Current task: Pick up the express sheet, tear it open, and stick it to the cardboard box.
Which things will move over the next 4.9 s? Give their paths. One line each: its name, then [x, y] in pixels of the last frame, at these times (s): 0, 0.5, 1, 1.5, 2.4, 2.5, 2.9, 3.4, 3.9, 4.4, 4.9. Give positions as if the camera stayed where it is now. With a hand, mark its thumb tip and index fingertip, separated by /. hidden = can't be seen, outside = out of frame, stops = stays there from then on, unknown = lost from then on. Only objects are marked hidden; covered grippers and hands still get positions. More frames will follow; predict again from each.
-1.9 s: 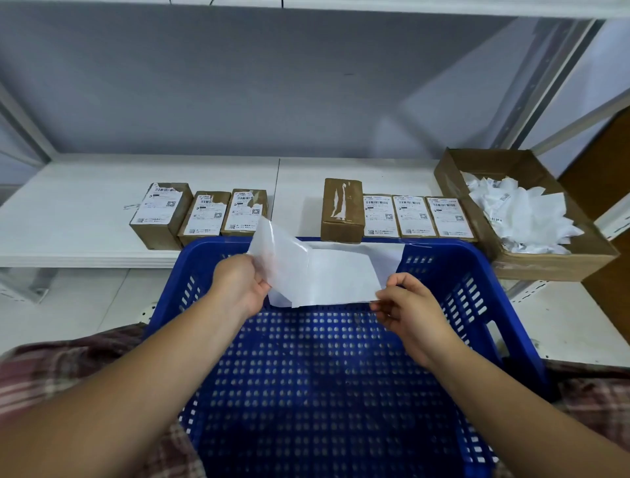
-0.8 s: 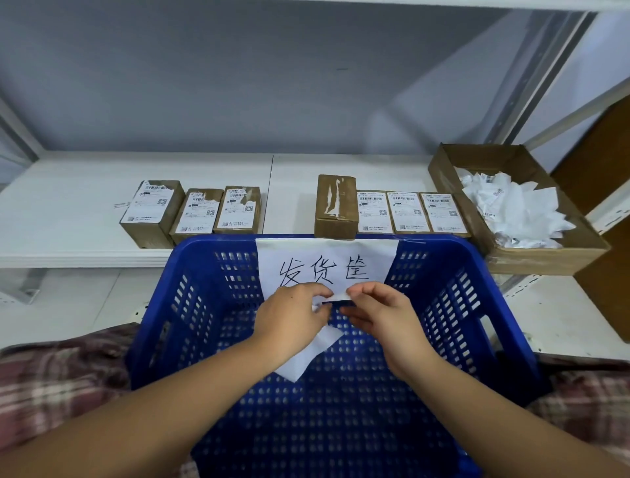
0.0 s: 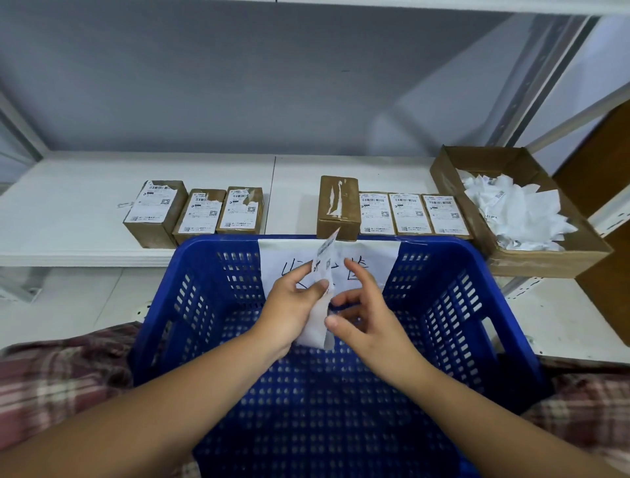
white shipping label: [324, 258] [310, 237] [359, 241] [398, 234] [409, 242] [407, 238] [376, 207] [372, 193] [350, 188] [360, 205] [356, 261]
white label backing paper: [315, 323] [340, 287] [477, 207] [525, 216] stops
small taped cardboard box: [339, 206] [339, 206] [339, 206] [339, 206] [339, 206] [339, 206] [339, 206] [339, 206] [332, 210] [334, 218] [329, 278]
left hand: [327, 278]/[332, 261] [316, 253]/[312, 234] [353, 238]/[359, 224] [395, 229]/[398, 216] [405, 240]/[410, 226] [403, 238]/[408, 222] [370, 210]/[377, 195] [318, 182]/[321, 183] [327, 201]/[332, 210] [330, 220]/[305, 181] [317, 268]/[299, 224]
right hand: [320, 317]/[343, 257] [349, 295]/[354, 284] [479, 208]/[475, 226] [473, 241]/[492, 227] [490, 220]/[503, 220] [486, 213]/[494, 212] [394, 194]/[382, 207] [379, 202]/[377, 200] [358, 197]/[352, 194] [372, 213]/[360, 214] [376, 264]/[358, 263]

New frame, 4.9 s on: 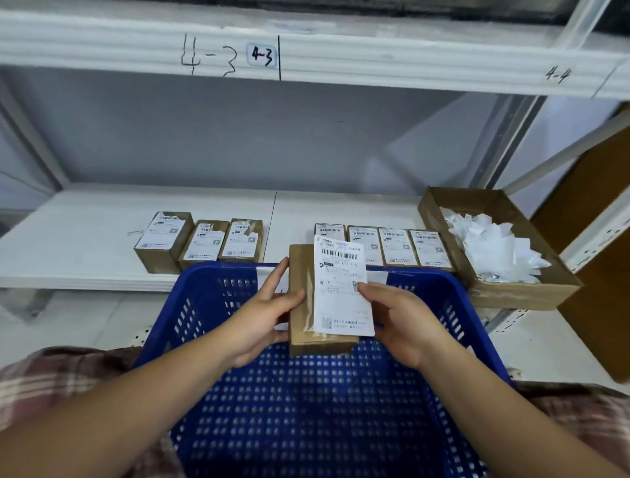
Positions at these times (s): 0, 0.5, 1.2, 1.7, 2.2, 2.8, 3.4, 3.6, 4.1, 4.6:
white shipping label: [342, 286] [336, 300] [332, 307] [333, 308] [332, 307] [332, 307] [332, 308] [335, 306] [333, 302] [327, 302]
small taped cardboard box: [317, 300] [327, 304] [326, 309] [327, 311] [327, 311] [328, 312] [328, 314] [331, 312] [328, 309] [326, 307]
left hand: [307, 291]/[293, 253] [314, 306]/[300, 258] [306, 295]/[303, 263] [306, 297]/[304, 265] [306, 299]/[304, 266] [309, 299]/[303, 266] [309, 301]/[302, 269] [313, 302]/[303, 268] [310, 297]/[301, 265] [303, 291]/[302, 264]
right hand: [359, 288]/[344, 287] [352, 301]/[340, 302] [349, 306]/[338, 312] [350, 306]/[339, 310] [350, 306]/[338, 311] [349, 305]/[338, 307] [350, 304]/[340, 306] [349, 303]/[345, 300] [339, 312]/[344, 291] [335, 307]/[331, 283]

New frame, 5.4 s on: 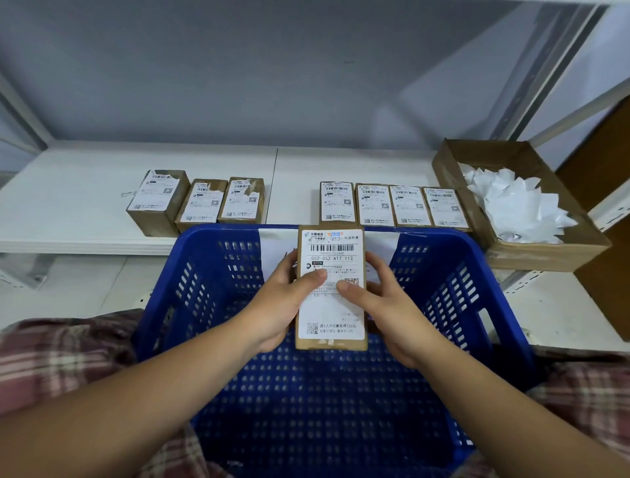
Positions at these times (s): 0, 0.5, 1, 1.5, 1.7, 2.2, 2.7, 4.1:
white shipping label: [332, 285] [326, 303] [329, 325] [330, 332] [339, 314] [329, 264] [336, 254] [311, 178]
small taped cardboard box: [332, 288] [327, 307] [330, 328] [329, 335] [339, 317] [329, 268] [335, 259] [311, 181]
left hand: [325, 271]/[322, 253] [332, 285]/[305, 240] [327, 265]/[316, 270] [324, 259]/[323, 278] [338, 280]/[331, 261] [322, 263]/[328, 268] [332, 283]/[331, 273] [299, 203]/[298, 197]
right hand: [337, 289]/[351, 249] [321, 308]/[332, 267] [323, 316]/[335, 271] [349, 265]/[332, 274] [372, 254]/[349, 268] [336, 308]/[329, 280] [336, 289]/[337, 271] [315, 219]/[328, 177]

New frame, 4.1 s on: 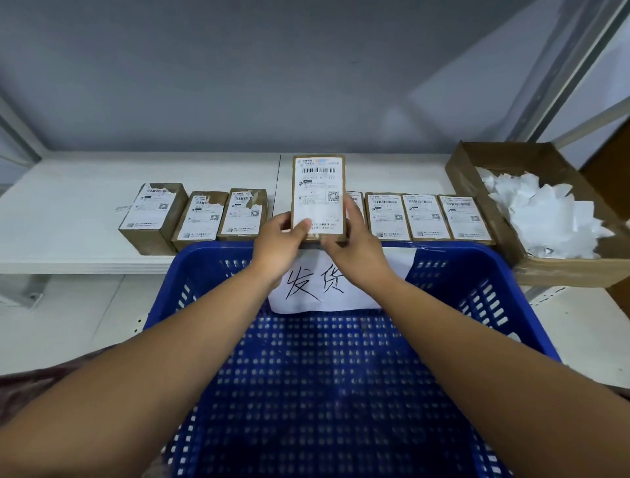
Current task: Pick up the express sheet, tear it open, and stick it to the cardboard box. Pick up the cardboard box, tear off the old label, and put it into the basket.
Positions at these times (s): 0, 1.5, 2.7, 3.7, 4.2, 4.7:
white shipping label: [319, 195] [308, 209] stops
small taped cardboard box: [319, 198] [308, 212] stops
small cardboard box with torn label: [244, 214] [244, 214] [256, 204] [352, 313] [354, 328] [348, 358]
torn old shipping label: [242, 215] [242, 215] [255, 205] [351, 323] [353, 339] [345, 367]
left hand: [306, 221]/[304, 212] [311, 227]/[290, 225] [274, 226]/[250, 189] [333, 277]/[326, 219] [335, 282]/[346, 259] [342, 290]/[343, 287]
right hand: [324, 239]/[338, 192] [318, 232]/[320, 226] [319, 233]/[320, 213] [363, 295]/[361, 269] [366, 303]/[351, 287] [360, 301]/[355, 277]

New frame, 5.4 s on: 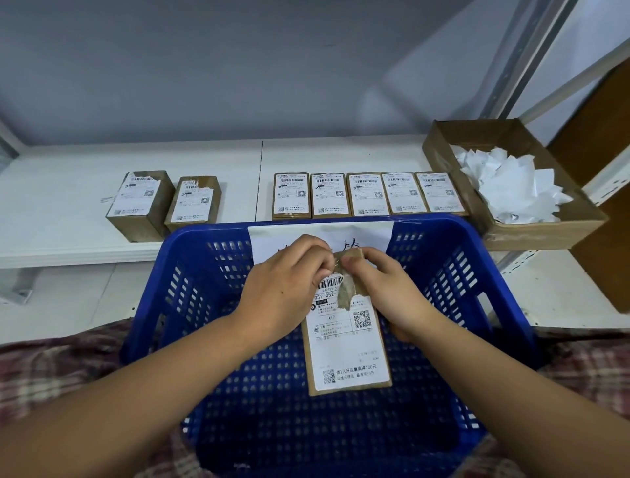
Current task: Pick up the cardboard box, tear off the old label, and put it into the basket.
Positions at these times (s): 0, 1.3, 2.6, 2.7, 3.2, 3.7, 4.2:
small cardboard box with torn label: [343, 323] [348, 331] [344, 306] [340, 305] [325, 293] [319, 293] [321, 279]
torn old shipping label: [343, 333] [350, 341] [338, 329] [334, 326] [317, 310] [313, 308] [329, 292]
left hand: [326, 265]/[326, 269] [330, 269]/[327, 270] [328, 285]/[335, 284] [340, 286]/[339, 273] [315, 265]/[325, 252] [307, 272]/[321, 270] [317, 276]/[327, 280]
right hand: [341, 257]/[334, 261] [329, 260]/[334, 271] [363, 246]/[371, 252] [361, 241]/[367, 250] [355, 247]/[357, 238] [334, 261]/[347, 243] [344, 250]/[365, 244]

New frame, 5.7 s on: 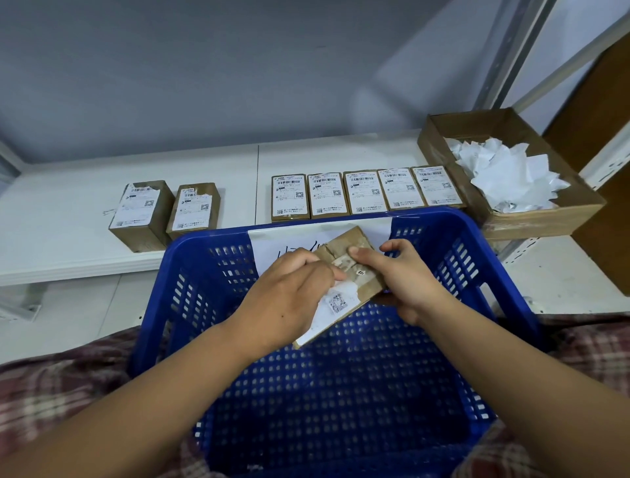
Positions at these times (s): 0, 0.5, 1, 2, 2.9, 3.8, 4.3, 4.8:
small cardboard box with torn label: [330, 286] [333, 278] [330, 282] [344, 305] [342, 292] [352, 314] [356, 316] [344, 294]
torn old shipping label: [328, 306] [340, 291] [318, 294] [325, 317] [335, 310] [332, 322] [338, 329] [319, 280]
left hand: [324, 284]/[334, 280] [323, 292]/[335, 288] [307, 268]/[315, 211] [312, 282]/[324, 272] [316, 281]/[321, 280] [313, 276]/[317, 287] [316, 279]/[322, 287] [308, 252]/[310, 224]
right hand: [347, 248]/[372, 245] [359, 241]/[391, 241] [351, 247]/[360, 244] [339, 286]/[340, 254] [346, 273]/[345, 258] [327, 287]/[318, 271] [331, 289]/[326, 273] [337, 267]/[344, 233]

